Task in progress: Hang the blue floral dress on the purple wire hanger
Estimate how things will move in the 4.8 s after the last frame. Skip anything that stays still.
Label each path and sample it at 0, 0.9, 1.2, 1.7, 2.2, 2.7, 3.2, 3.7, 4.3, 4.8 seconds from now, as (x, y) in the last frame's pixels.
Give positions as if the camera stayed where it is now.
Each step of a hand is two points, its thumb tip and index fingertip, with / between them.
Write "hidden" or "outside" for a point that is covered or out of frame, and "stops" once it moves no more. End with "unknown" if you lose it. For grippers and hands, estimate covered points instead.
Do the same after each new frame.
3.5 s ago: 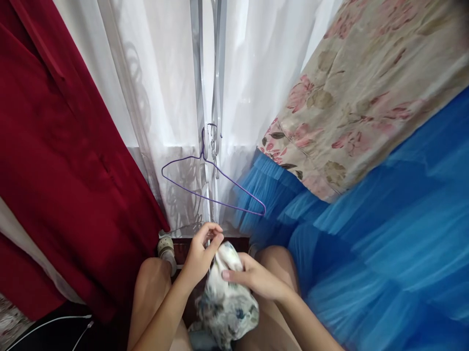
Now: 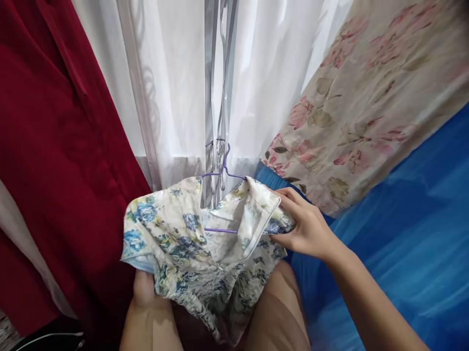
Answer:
blue floral dress: (209, 265) (210, 262) (226, 252) (222, 241) (214, 238) (227, 243) (231, 246) (228, 245) (226, 230) (248, 231)
right hand: (272, 222)/(264, 195) (230, 285)/(235, 300) (226, 291)/(234, 303) (237, 251)/(243, 263) (231, 205)/(236, 214) (225, 212)/(231, 222) (220, 205)/(220, 215) (222, 208)/(221, 220) (223, 245)/(232, 262) (252, 244)/(252, 256)

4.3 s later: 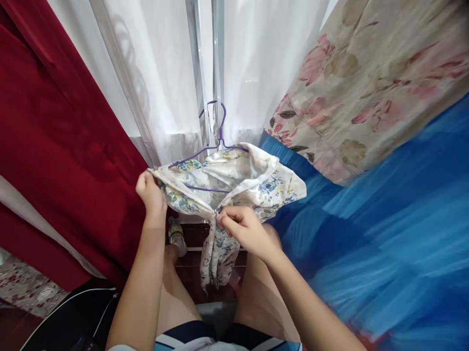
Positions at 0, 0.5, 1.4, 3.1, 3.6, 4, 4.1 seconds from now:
blue floral dress: (224, 205) (248, 205) (230, 271) (217, 222) (246, 226) (221, 230) (223, 227)
left hand: (152, 171)/(157, 172) (207, 207)/(207, 207) (225, 240)/(230, 236) (173, 172)/(171, 169) (197, 164)/(201, 160) (171, 161)/(173, 160) (172, 164)/(172, 165)
right hand: (219, 219)/(228, 234) (251, 217)/(250, 228) (237, 261)/(226, 240) (271, 176)/(280, 151) unknown

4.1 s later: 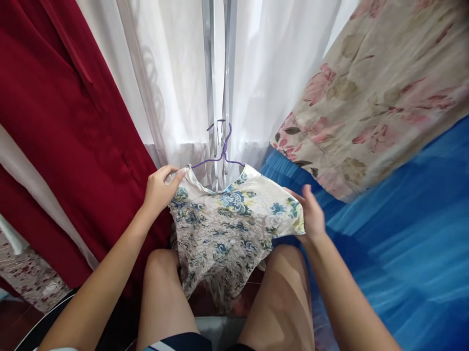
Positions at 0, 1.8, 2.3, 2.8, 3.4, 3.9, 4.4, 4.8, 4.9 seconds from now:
blue floral dress: (226, 232) hidden hidden (201, 226) (207, 216) (208, 220) (210, 230) (207, 216) (207, 214)
purple wire hanger: (223, 168) hidden hidden (203, 175) stops

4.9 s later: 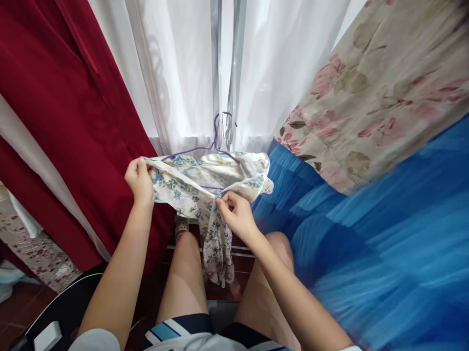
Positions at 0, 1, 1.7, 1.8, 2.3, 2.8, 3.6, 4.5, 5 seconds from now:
blue floral dress: (211, 205) (241, 264) (258, 230) (239, 224) (218, 221) (224, 209) (219, 218) (201, 228) (210, 215)
purple wire hanger: (213, 166) (213, 166) (213, 166) (213, 166) (213, 166) (213, 166) (182, 157) (235, 176) (246, 153)
left hand: (146, 161)/(151, 162) (231, 251)/(232, 250) (227, 244)/(224, 247) (215, 230)/(213, 232) (167, 198)/(169, 198) (179, 152)/(179, 145) (179, 165)/(181, 162) unknown
right hand: (217, 201)/(222, 208) (253, 219)/(247, 236) (287, 184)/(285, 182) (264, 167)/(263, 166) (242, 178)/(239, 179) (251, 169)/(242, 175) (255, 164)/(240, 176) (271, 206)/(278, 175) (277, 190)/(291, 160)

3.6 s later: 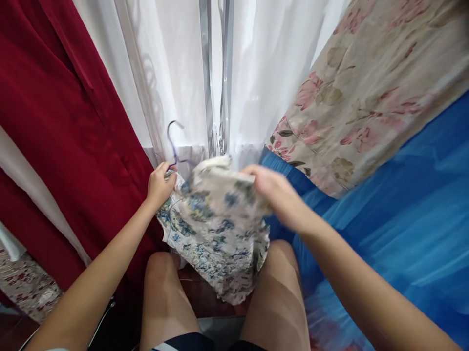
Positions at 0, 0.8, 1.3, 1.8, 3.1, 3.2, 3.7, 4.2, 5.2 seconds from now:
blue floral dress: (218, 229) (200, 239) (208, 226) (214, 233) (217, 234) (225, 233) (233, 224) (228, 222) (238, 219)
purple wire hanger: (180, 170) (230, 185) (239, 162) (223, 180) (227, 172) stops
right hand: (251, 176)/(237, 187) (268, 214)/(272, 183) (272, 198)/(283, 169) (280, 207)/(274, 174) (229, 251)/(231, 262) (229, 255)/(233, 267) (239, 232)/(242, 246) (236, 179)/(234, 185) (236, 207)/(239, 217)

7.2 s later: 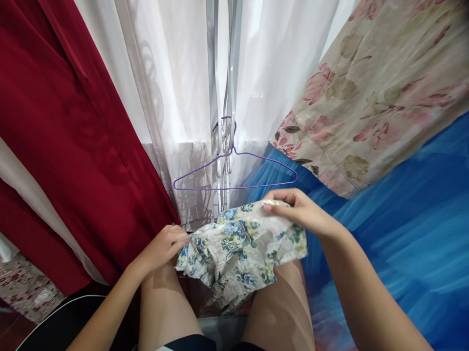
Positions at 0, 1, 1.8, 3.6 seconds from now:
blue floral dress: (238, 249) (216, 233) (211, 241) (236, 233)
purple wire hanger: (234, 170) (234, 170) (237, 180) (229, 170)
left hand: (191, 240)/(189, 249) (162, 189)/(173, 178) (192, 177)/(197, 169) (165, 181)/(168, 184)
right hand: (263, 209)/(260, 211) (240, 201)/(246, 209) (240, 208)/(242, 209) (302, 183)/(273, 189)

